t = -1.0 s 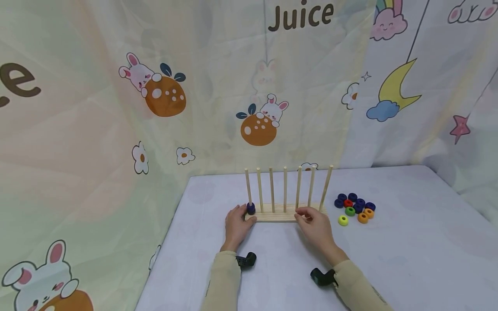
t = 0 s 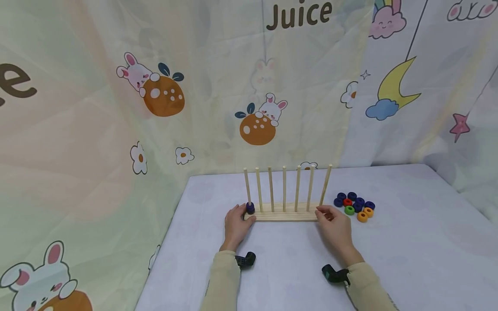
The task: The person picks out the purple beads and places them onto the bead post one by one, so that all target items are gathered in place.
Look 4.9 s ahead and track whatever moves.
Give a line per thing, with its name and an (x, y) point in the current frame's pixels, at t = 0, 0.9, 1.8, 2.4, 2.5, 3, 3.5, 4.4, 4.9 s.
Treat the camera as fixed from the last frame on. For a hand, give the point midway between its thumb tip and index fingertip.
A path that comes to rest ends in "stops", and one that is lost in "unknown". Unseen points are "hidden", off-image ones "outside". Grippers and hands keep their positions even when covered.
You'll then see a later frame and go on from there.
right hand: (320, 212) (334, 205) (340, 198) (340, 201) (340, 201) (340, 203) (340, 204) (343, 202) (344, 200)

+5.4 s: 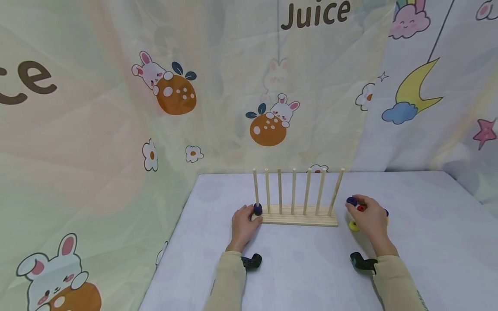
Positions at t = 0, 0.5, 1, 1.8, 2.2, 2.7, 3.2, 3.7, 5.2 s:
purple bead: (351, 200) (348, 204) (345, 210) (334, 215) (324, 219) (318, 220) (314, 219) (306, 219) (284, 212)
right hand: (354, 201) (351, 205) (347, 210) (335, 216) (325, 221) (319, 221) (316, 221) (307, 222) (284, 215)

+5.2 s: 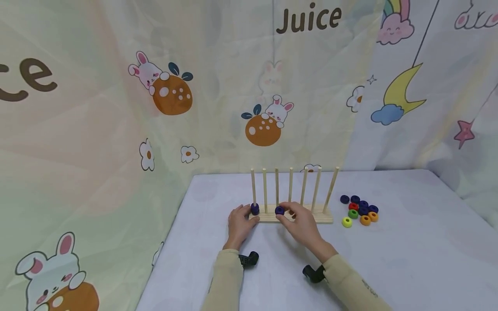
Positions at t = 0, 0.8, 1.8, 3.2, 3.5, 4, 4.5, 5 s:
purple bead: (280, 210) (275, 193) (266, 179) (256, 167) (254, 166) (253, 171) (253, 172) (255, 203)
right hand: (280, 212) (276, 195) (266, 181) (256, 167) (254, 167) (254, 172) stops

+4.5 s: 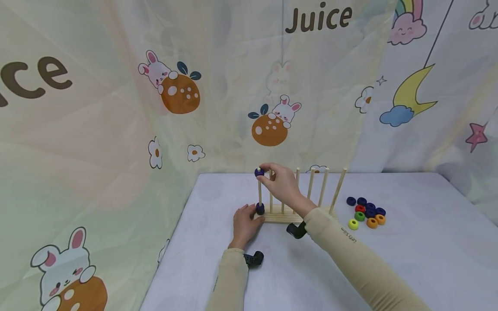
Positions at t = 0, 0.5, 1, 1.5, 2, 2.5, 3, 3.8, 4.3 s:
purple bead: (259, 172) (260, 203) stops
right hand: (260, 173) (260, 172) (264, 173) (273, 188) (278, 202) (288, 211) (295, 215) (315, 212) (329, 208)

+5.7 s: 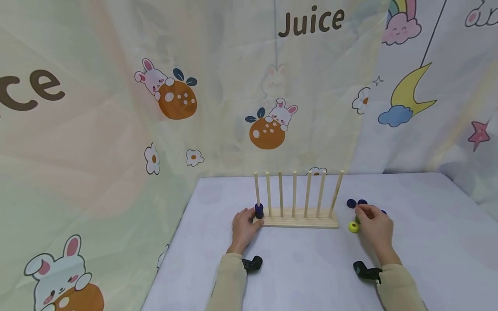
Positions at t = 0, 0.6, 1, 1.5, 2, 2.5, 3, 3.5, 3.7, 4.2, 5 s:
purple bead: (369, 214) (369, 214) (369, 214) (369, 214) (370, 215) (370, 215) (370, 212) (372, 208) (369, 206) (363, 202) (350, 201)
right hand: (362, 209) (373, 211) (378, 212) (378, 215) (375, 218) (375, 218) (375, 214) (375, 209) (373, 206) (366, 202) (352, 201)

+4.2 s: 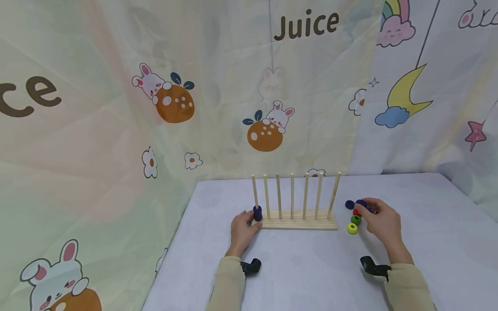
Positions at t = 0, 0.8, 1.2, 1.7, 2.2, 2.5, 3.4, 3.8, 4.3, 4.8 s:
purple bead: (360, 203) (347, 202) (340, 203) (325, 206) (308, 214) (303, 218) (289, 225) (282, 230) (278, 232) (276, 236)
right hand: (364, 203) (349, 202) (342, 205) (326, 210) (308, 218) (304, 220) (289, 227) (282, 232) (278, 235) (276, 239)

